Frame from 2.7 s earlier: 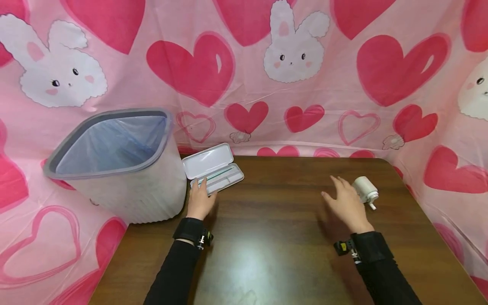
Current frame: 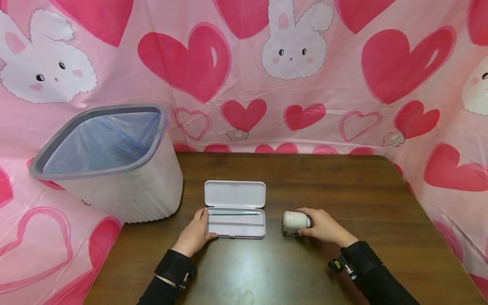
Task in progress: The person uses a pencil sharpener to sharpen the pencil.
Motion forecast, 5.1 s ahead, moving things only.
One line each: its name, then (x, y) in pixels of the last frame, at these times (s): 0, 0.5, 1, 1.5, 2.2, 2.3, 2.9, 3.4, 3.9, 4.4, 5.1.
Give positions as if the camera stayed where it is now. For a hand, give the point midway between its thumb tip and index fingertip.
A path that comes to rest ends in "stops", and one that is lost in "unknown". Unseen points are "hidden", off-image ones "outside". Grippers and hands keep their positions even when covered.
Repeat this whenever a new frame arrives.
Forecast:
teal pencil: (234, 213) (235, 213) (237, 214) (244, 210) (257, 218) (258, 217) (262, 217) (266, 217) (267, 217) (256, 217) (252, 217)
left hand: (208, 223) (224, 214) (226, 213) (231, 210) (247, 216) (248, 216) (252, 215) (260, 219) (261, 219) (277, 209) (289, 220)
right hand: (294, 224) (293, 224) (293, 223) (291, 222) (292, 221) (292, 221) (292, 220) (290, 220) (290, 220) (284, 219) (300, 221)

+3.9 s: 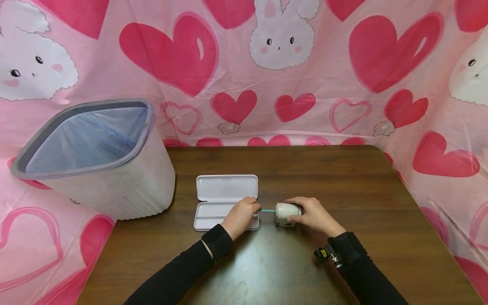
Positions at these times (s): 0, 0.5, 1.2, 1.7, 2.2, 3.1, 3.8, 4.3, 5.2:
teal pencil: (259, 211) (249, 211) stops
left hand: (254, 213) (269, 203) (282, 213) stops
right hand: (283, 212) (277, 212) (293, 214) (295, 222) (298, 233) (302, 222) (296, 200) (292, 205) (299, 233)

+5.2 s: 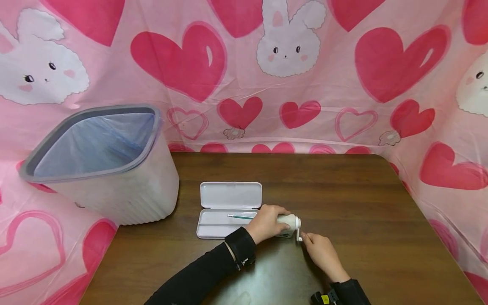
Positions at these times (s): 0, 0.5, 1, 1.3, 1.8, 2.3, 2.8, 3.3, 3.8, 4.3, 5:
right hand: (304, 242) (305, 233) (302, 211) (300, 212) (298, 218) (299, 231) (303, 244) (304, 231) (304, 212) (301, 211) (298, 224)

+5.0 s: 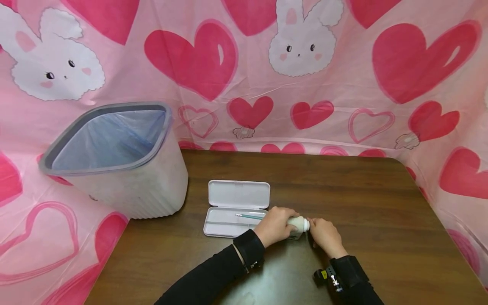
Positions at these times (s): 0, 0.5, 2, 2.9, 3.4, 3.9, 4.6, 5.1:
right hand: (306, 227) (311, 246) (312, 214) (308, 233) (311, 249) (313, 233) (308, 223) (308, 235)

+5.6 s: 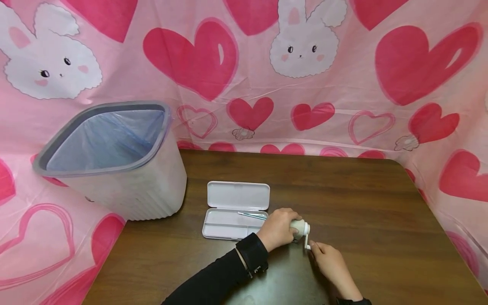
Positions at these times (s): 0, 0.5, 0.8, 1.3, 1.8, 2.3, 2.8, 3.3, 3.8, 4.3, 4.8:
right hand: (312, 253) (313, 243) (315, 232) (312, 217) (310, 238) (312, 253) (311, 249) (314, 236) (311, 217) (309, 236) (312, 253)

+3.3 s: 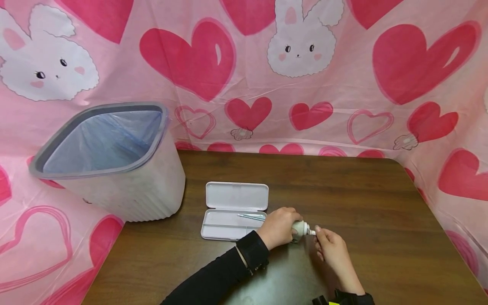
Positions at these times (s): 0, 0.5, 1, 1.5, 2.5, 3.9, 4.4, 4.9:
left hand: (296, 229) (297, 229) (297, 229) (297, 229) (297, 232) (297, 228) (271, 221) (262, 224)
right hand: (313, 236) (310, 217) (308, 237) (311, 253) (309, 226) (307, 242) (292, 221) (282, 227)

